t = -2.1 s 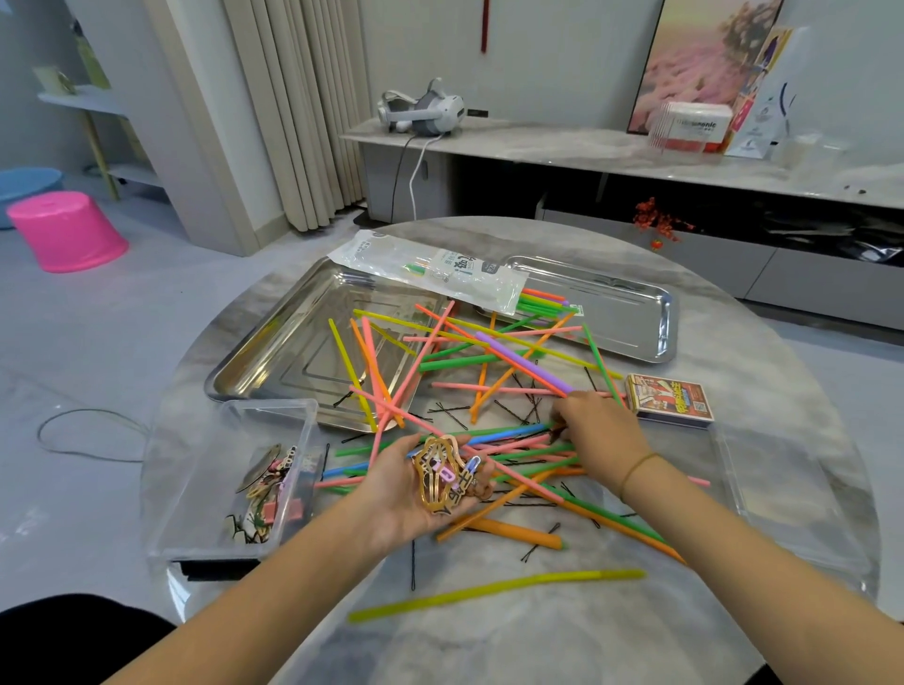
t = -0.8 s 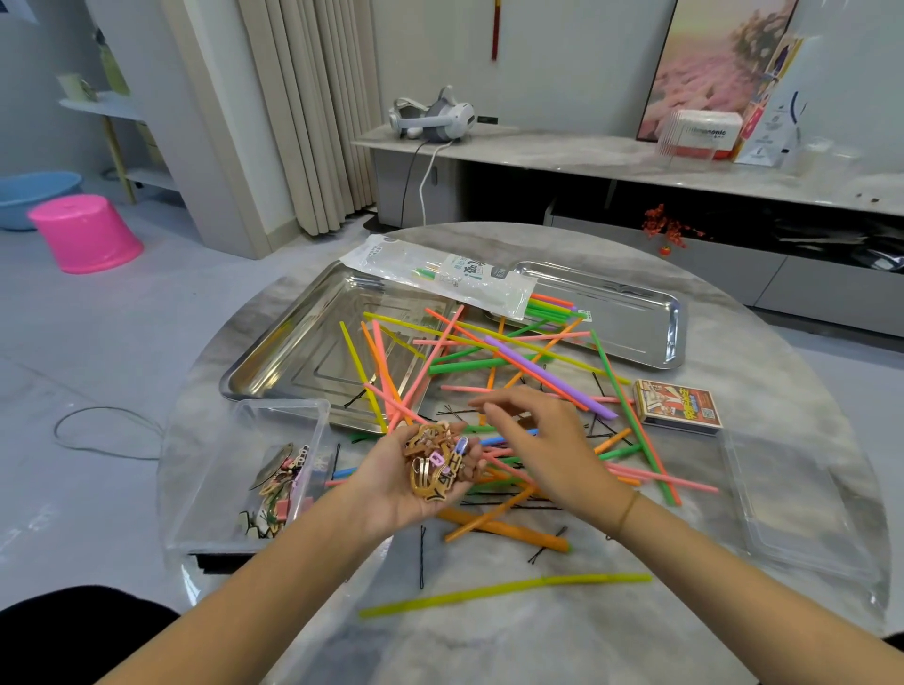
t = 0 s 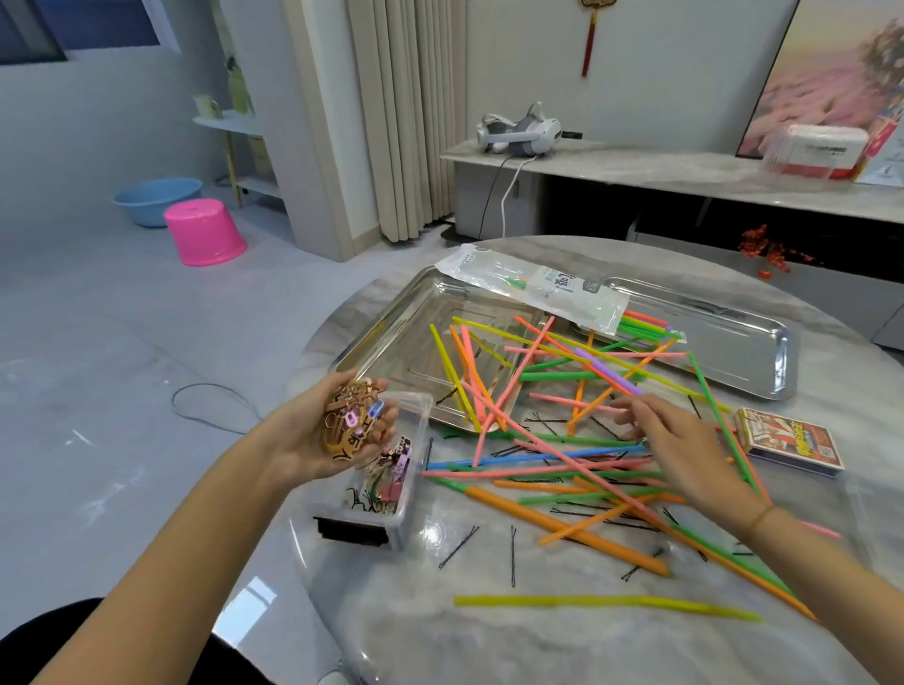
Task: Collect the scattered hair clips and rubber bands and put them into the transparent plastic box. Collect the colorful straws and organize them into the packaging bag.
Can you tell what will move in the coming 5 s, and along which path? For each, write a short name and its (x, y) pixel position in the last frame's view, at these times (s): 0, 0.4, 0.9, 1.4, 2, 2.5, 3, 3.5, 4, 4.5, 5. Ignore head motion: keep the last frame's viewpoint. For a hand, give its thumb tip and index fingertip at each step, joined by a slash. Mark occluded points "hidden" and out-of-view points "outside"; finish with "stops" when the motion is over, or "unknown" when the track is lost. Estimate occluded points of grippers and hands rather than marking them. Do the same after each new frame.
bunch of decorative hair clips: (352, 418) (367, 449) (381, 468) (383, 464) stops
bundle of orange, green, pink and yellow straws: hidden hidden hidden hidden hidden hidden hidden (611, 465) (634, 485) (699, 449) (712, 448)
left hand: (367, 374)/(397, 390) (386, 404)/(393, 413) (392, 432)/(390, 416) (410, 393)/(389, 378) (489, 484)/(523, 457) (483, 470)/(540, 436) (592, 465)/(609, 457) (570, 456)/(571, 457) (617, 516)/(598, 487) (572, 497)/(580, 493) (530, 463)/(553, 489)
right hand: (636, 399)/(608, 403) (645, 398)/(615, 411) (646, 395)/(615, 408) (645, 406)/(628, 403) (641, 421)/(627, 417) (648, 419)/(625, 422) (647, 450)/(622, 431) (636, 450)/(632, 461) (629, 481)/(641, 490) (673, 383)/(668, 403) (667, 401)/(671, 437)

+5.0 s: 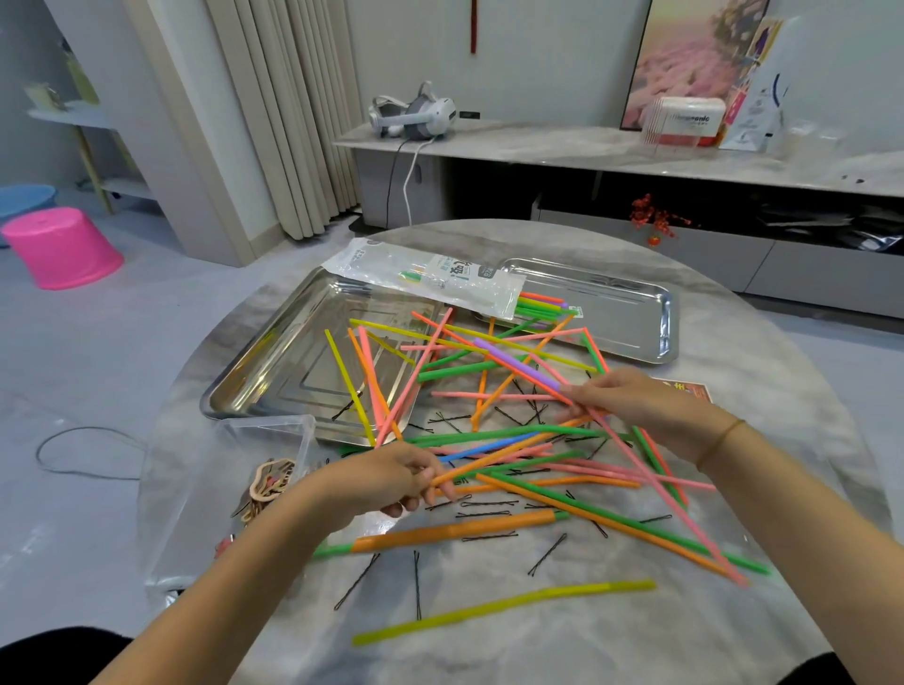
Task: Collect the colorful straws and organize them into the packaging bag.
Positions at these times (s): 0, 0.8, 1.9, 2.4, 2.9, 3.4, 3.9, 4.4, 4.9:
bundle of orange, green, pink and yellow straws: (600, 427) (576, 437) (472, 485) (489, 504) (479, 506) (497, 463) (510, 494) (509, 468) (497, 399)
left hand: (429, 471)/(452, 496) (458, 470)/(487, 444) (507, 402)/(519, 466) (526, 450)/(540, 482) (517, 450)/(534, 469) (443, 401)/(436, 408) (371, 432)/(374, 382) (482, 393)/(458, 388) (504, 408)/(492, 344)
right hand: (556, 385)/(563, 421) (533, 401)/(541, 427) (491, 418)/(483, 417) (493, 410)/(507, 345) (489, 431)/(482, 420) (518, 392)/(517, 408) (505, 418)/(510, 427) (488, 400)/(478, 386) (506, 359)/(499, 365)

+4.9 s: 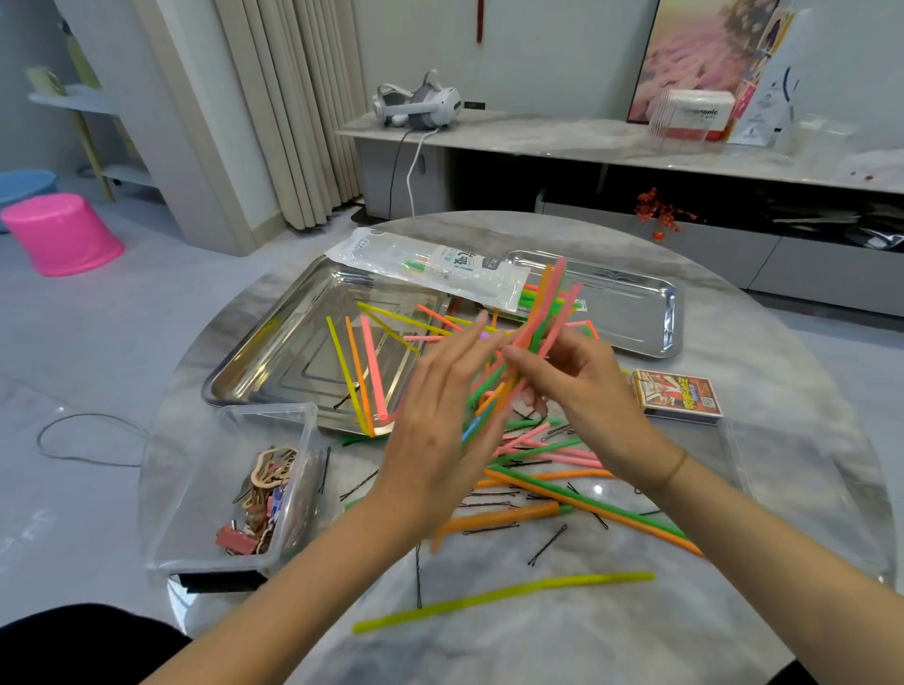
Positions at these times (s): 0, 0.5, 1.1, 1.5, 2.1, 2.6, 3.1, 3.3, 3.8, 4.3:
bundle of orange, green, pink and yellow straws: (501, 388) (503, 418) (499, 450) (468, 518) (514, 571) (490, 556) (449, 443) (421, 421) (458, 478) (473, 482)
left hand: (508, 398)/(497, 334) (524, 431)/(518, 445) (521, 442)/(496, 472) (522, 514)/(510, 508) (546, 580)/(534, 533) (497, 553)/(515, 553) (476, 435)/(494, 443) (453, 391)/(471, 391) (493, 413)/(506, 438) (476, 413)/(500, 416)
right hand: (511, 349)/(504, 355) (518, 358)/(516, 373) (541, 364)/(532, 382) (515, 456)/(519, 458) (599, 538)/(599, 534) (588, 515)/(586, 482) (594, 475)/(595, 455) (578, 452)/(575, 440) (493, 452)/(480, 449) (487, 440)/(469, 433)

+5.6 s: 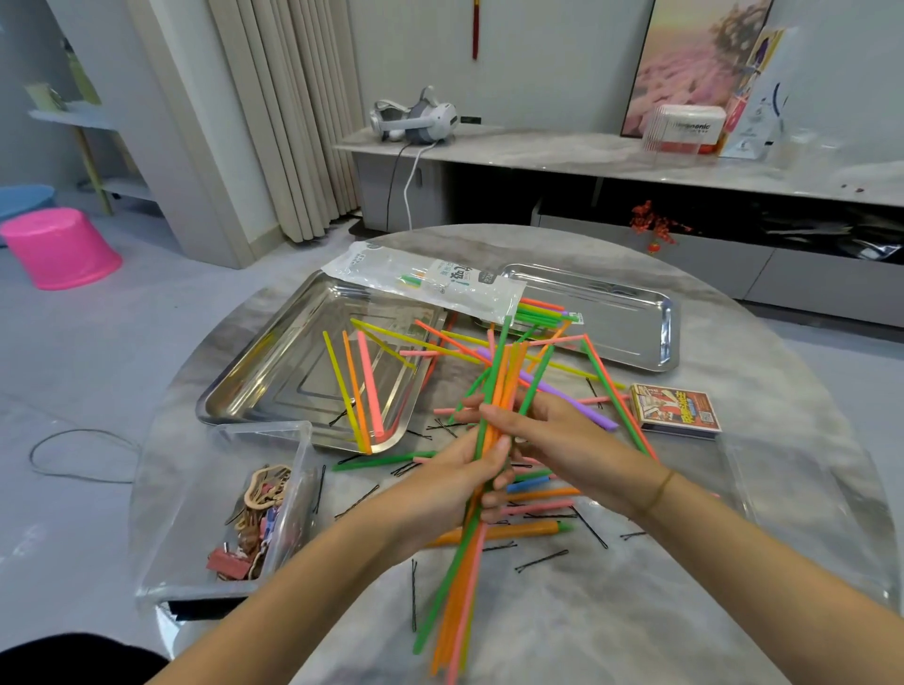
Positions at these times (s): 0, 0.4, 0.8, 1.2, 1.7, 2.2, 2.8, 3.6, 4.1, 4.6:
white straw packaging bag: (425, 281) (425, 281) (425, 281) (425, 281) (425, 281) (418, 281) (411, 281) (412, 296) (379, 337) (404, 359)
bundle of orange, green, pink and yellow straws: (480, 487) (526, 423) (541, 434) (547, 419) (614, 366) (625, 346) (643, 329) (667, 302) (684, 267) (602, 317)
left hand: (517, 437)/(525, 447) (540, 482)/(547, 470) (534, 534)/(541, 494) (451, 433)/(484, 415) (488, 318)/(522, 279) (504, 323)/(544, 285) (481, 312)/(523, 284) (497, 334)/(517, 250) (484, 356)/(471, 275) (513, 383)/(508, 306)
right hand: (481, 406)/(458, 412) (506, 353)/(499, 377) (476, 417)/(528, 457) (497, 393)/(514, 463) (571, 368)/(561, 412) (594, 352)/(582, 371) (601, 333)/(595, 338) (634, 287)/(617, 288) (628, 256)/(606, 263) (523, 317)/(523, 299)

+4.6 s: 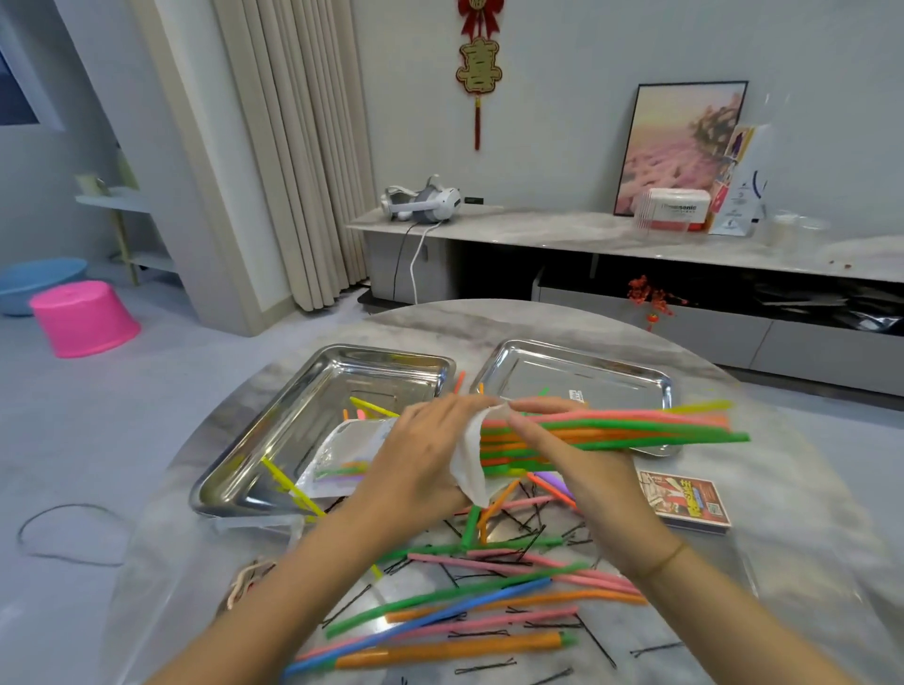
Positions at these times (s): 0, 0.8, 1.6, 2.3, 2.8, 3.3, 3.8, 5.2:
white straw packaging bag: (398, 455) (407, 461) (397, 437) (320, 422) (325, 449) (321, 455) (332, 459) (332, 459)
bundle of orange, green, pink and yellow straws: (586, 431) (440, 463) (397, 442) (320, 425) (318, 452) (315, 458) (324, 459) (324, 459)
bundle of blue, green, pink and orange straws: (459, 610) (459, 610) (459, 610) (468, 609) (481, 602) (504, 565) (545, 526) (499, 529)
left hand: (507, 480)/(501, 401) (511, 483)/(509, 407) (461, 450)/(473, 377) (393, 438)/(417, 384) (407, 495)/(449, 437) (407, 526)/(451, 439) (535, 590)/(528, 516) (521, 517)/(522, 501)
right hand: (512, 421)/(513, 399) (542, 405)/(528, 357) (568, 449)/(555, 447) (465, 636)/(466, 531) (500, 586)/(482, 563) (538, 608)/(504, 567) (568, 541)/(549, 533) (673, 430)/(668, 421)

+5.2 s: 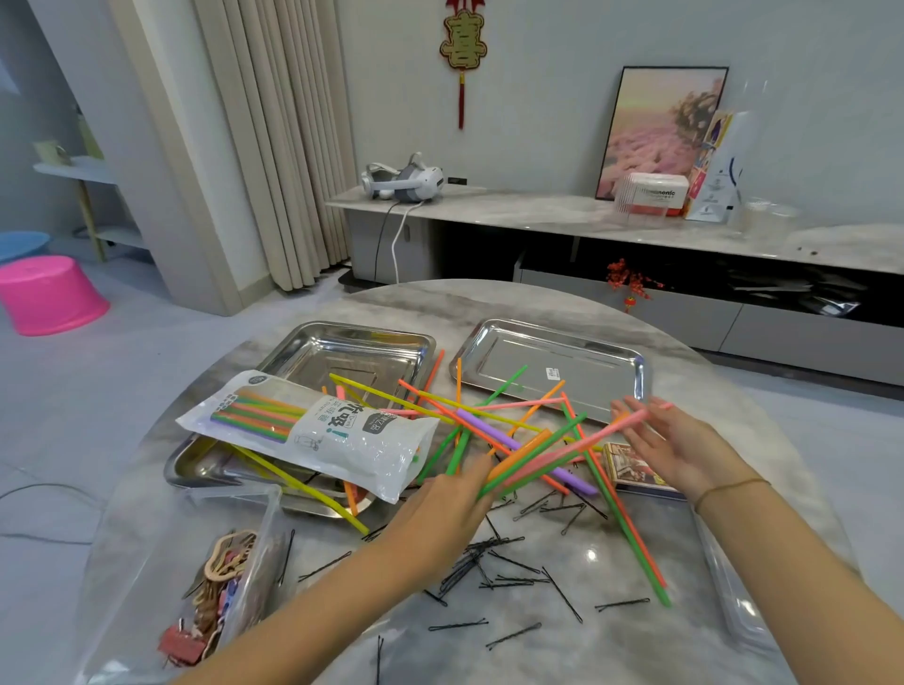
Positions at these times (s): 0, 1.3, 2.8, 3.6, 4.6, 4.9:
bundle of blue, green, pink and orange straws: (473, 494) (455, 524) (444, 500) (518, 498) (532, 476) (527, 488)
left hand: (495, 485)/(496, 470) (532, 513)/(521, 505) (499, 481)/(502, 451) (501, 497)/(495, 467) (448, 405)/(456, 413) (434, 424)/(447, 460)
right hand: (642, 403)/(638, 395) (570, 413)/(566, 425) (523, 516)/(482, 413) (515, 500)/(524, 487) (518, 472)/(528, 452) (499, 510)/(513, 480)

